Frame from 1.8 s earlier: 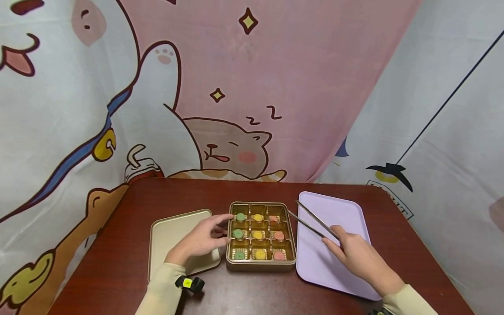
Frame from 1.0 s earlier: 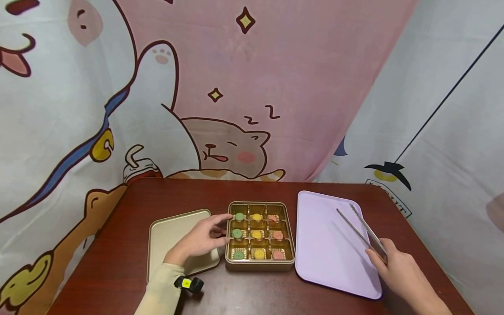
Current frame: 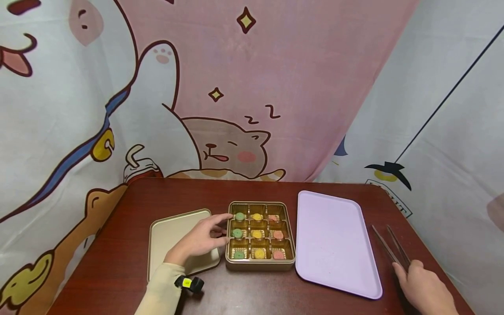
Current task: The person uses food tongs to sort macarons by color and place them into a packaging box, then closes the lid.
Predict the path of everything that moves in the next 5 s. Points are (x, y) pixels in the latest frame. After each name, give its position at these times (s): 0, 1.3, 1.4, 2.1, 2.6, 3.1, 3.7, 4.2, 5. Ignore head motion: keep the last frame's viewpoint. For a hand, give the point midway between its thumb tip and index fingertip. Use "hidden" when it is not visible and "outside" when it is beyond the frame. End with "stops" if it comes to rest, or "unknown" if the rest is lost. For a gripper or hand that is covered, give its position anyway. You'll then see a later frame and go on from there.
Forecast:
left hand: (235, 228) (236, 228) (236, 228) (236, 228) (232, 224) (209, 225) (174, 232) (159, 239) (155, 240)
right hand: (415, 278) (407, 279) (407, 279) (403, 250) (358, 227) (317, 217) (266, 214) (238, 217) (235, 218)

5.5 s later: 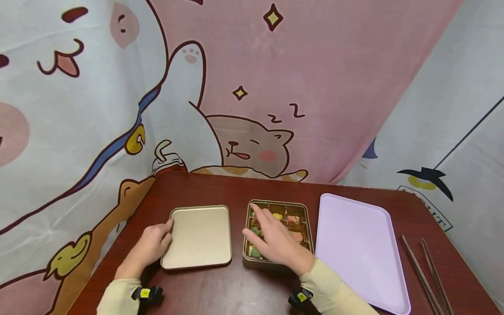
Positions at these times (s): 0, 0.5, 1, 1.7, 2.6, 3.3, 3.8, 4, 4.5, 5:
square gold tin lid: (198, 236) (203, 231) (212, 232) (238, 231) (282, 234) (281, 231) (282, 213) (282, 214) (278, 220) (279, 225)
left hand: (175, 227) (178, 220) (187, 217) (213, 216) (257, 217) (254, 222) (254, 219) (257, 211) (253, 206) (254, 213)
right hand: (252, 217) (250, 217) (248, 222) (276, 222) (319, 229) (322, 228) (322, 226) (319, 219) (314, 211) (312, 216)

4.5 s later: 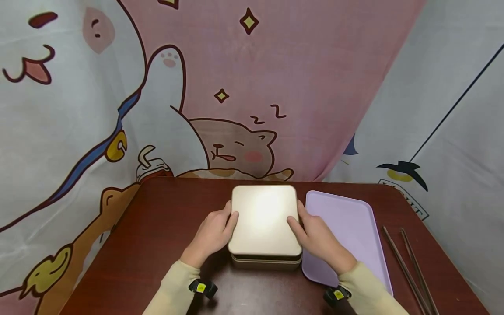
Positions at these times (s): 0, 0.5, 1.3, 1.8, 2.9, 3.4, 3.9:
left hand: (240, 207) (241, 214) (242, 218) (242, 218) (261, 208) (261, 209) (262, 219)
right hand: (299, 208) (298, 214) (299, 218) (299, 219) (282, 212) (283, 212) (280, 221)

